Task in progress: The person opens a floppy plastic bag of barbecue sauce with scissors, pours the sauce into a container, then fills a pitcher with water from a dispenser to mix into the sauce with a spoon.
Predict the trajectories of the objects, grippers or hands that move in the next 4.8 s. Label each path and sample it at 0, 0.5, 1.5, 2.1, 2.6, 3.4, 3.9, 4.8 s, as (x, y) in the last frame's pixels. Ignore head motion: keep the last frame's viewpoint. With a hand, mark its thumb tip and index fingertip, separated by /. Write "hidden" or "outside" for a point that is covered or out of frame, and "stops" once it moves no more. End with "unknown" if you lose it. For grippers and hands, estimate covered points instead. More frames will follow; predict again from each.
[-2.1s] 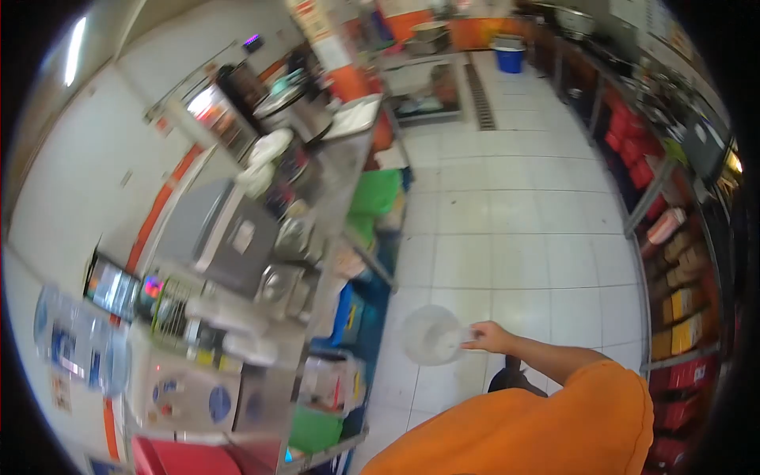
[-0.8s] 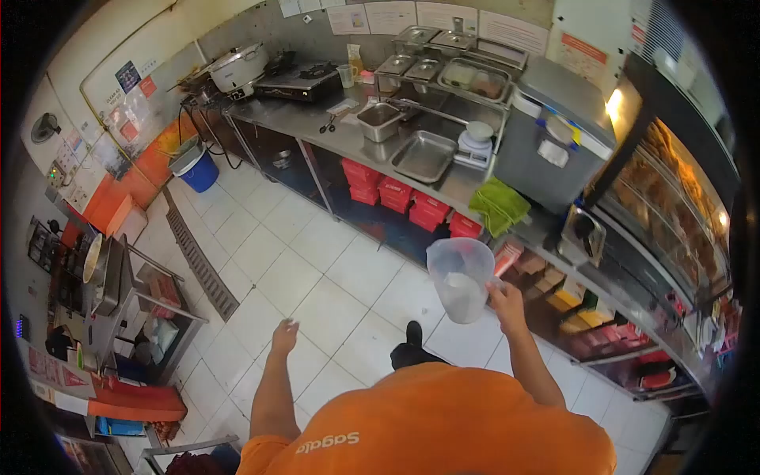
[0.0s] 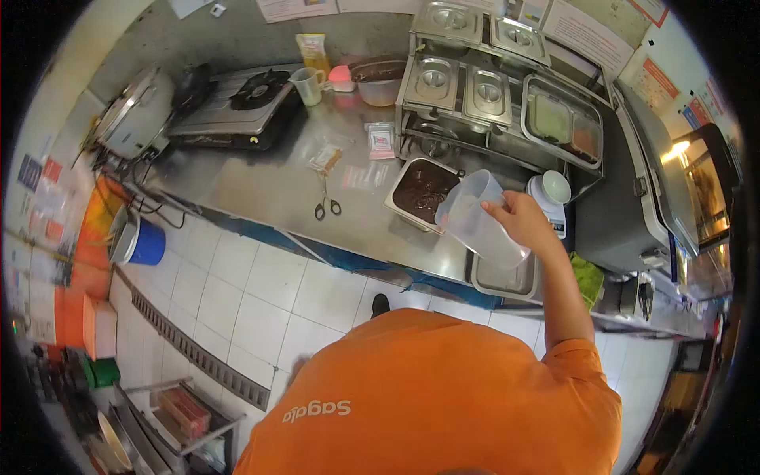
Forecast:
clear plastic measuring pitcher: (481, 220) (474, 216) (535, 246) (574, 248) stops
sauce-coated spoon: (457, 177) (457, 177) (457, 177) (457, 177) (452, 173) (434, 197) stops
left hand: (310, 339)/(305, 337) (312, 296)/(313, 290) (354, 277)/(353, 273) (354, 250)/(352, 263) (400, 177)/(397, 186) (393, 174)/(390, 182) stops
right hand: (488, 205)/(506, 214) (449, 184)/(479, 193) (570, 263)/(564, 274) (584, 266)/(601, 265) (453, 185)/(454, 181) (434, 200)/(440, 201) (442, 204)/(445, 205) (444, 195)/(449, 196)

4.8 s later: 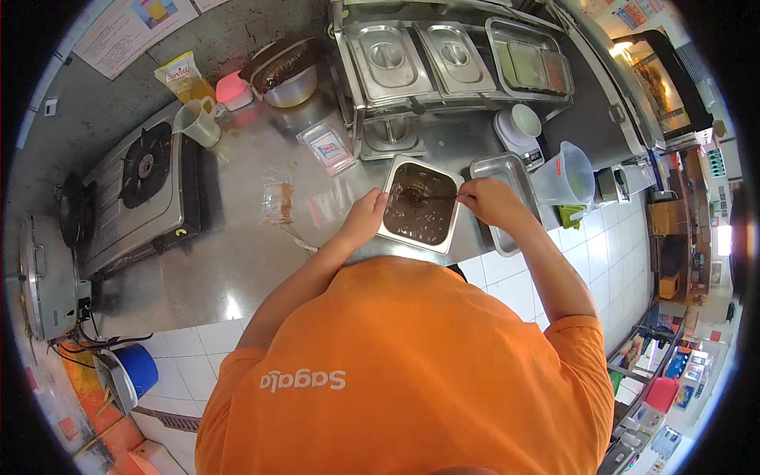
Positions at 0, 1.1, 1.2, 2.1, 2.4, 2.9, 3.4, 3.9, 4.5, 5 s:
sauce-coated spoon: (451, 197) (445, 196) (442, 207) (443, 194) (438, 203) (443, 197) (436, 205) (441, 195) (444, 201) (443, 193)
right hand: (461, 200)/(465, 196) (453, 203)/(453, 200) (449, 206)/(448, 204) (448, 206)/(448, 202) (446, 203)/(447, 200) (447, 206)/(448, 203) (447, 204)/(448, 202) (445, 204)/(447, 202) (448, 208)/(450, 206) (451, 208)/(452, 205)

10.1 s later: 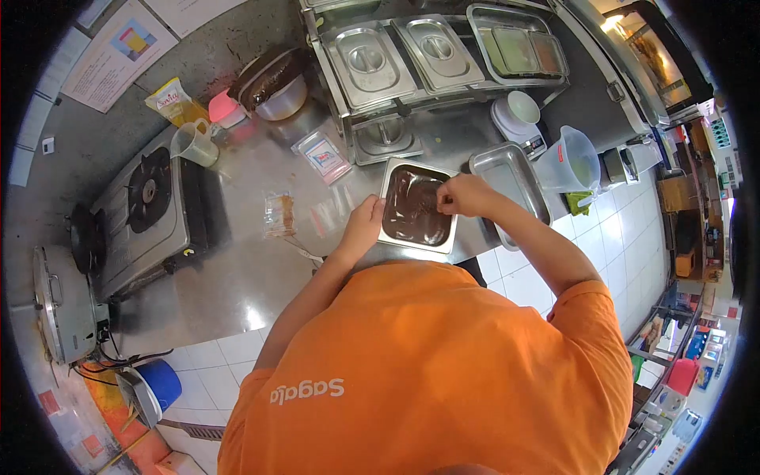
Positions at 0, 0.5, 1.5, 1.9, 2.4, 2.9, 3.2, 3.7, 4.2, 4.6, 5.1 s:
sauce-coated spoon: (436, 203) (433, 202) (432, 205) (443, 218) (447, 206) (439, 222) (444, 207) (442, 218) (446, 206) stops

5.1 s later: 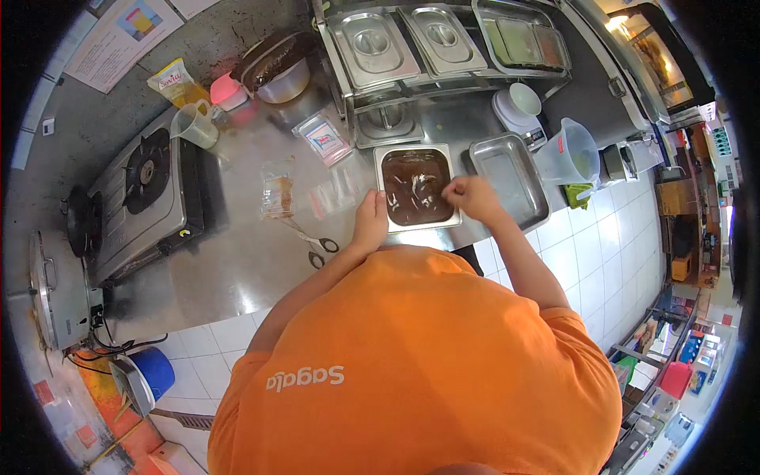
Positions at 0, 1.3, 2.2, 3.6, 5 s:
sauce-coated spoon: (442, 195) (440, 192) (437, 193) (437, 180) (427, 182)
right hand: (448, 198)/(446, 197) (449, 196)/(449, 195) (447, 190)/(450, 188) (442, 188)/(443, 184) (454, 185)/(439, 182)

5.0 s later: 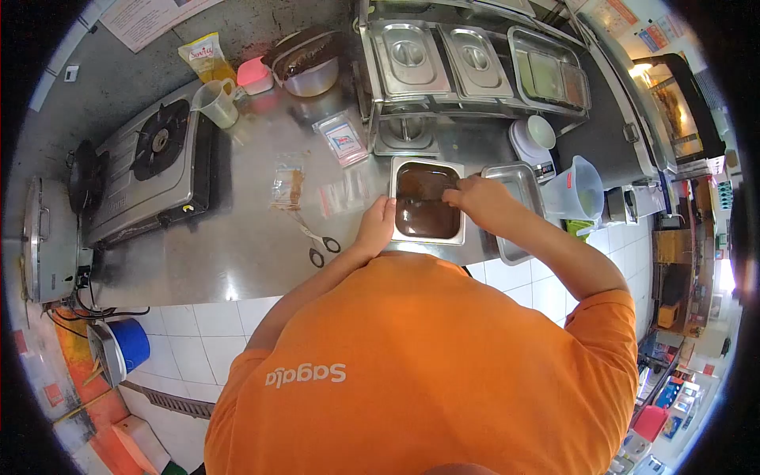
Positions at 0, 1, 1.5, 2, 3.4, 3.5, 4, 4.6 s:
sauce-coated spoon: (441, 197) (460, 230) (455, 206) (456, 212) (453, 216) (455, 210) (449, 221) (468, 215)
left hand: (392, 199)/(391, 209) (394, 199)/(391, 209) (394, 199)/(391, 208) (394, 200)/(391, 209) (394, 199)/(391, 209) (394, 198)/(391, 208) (383, 156)/(382, 169) (413, 133)/(407, 130)
right hand: (466, 204)/(452, 199) (469, 231)/(465, 229) (460, 213)/(458, 210) (460, 217)/(457, 215) (458, 222)/(454, 220) (461, 217)/(457, 215) (458, 219)/(456, 219) (470, 221)/(471, 218)

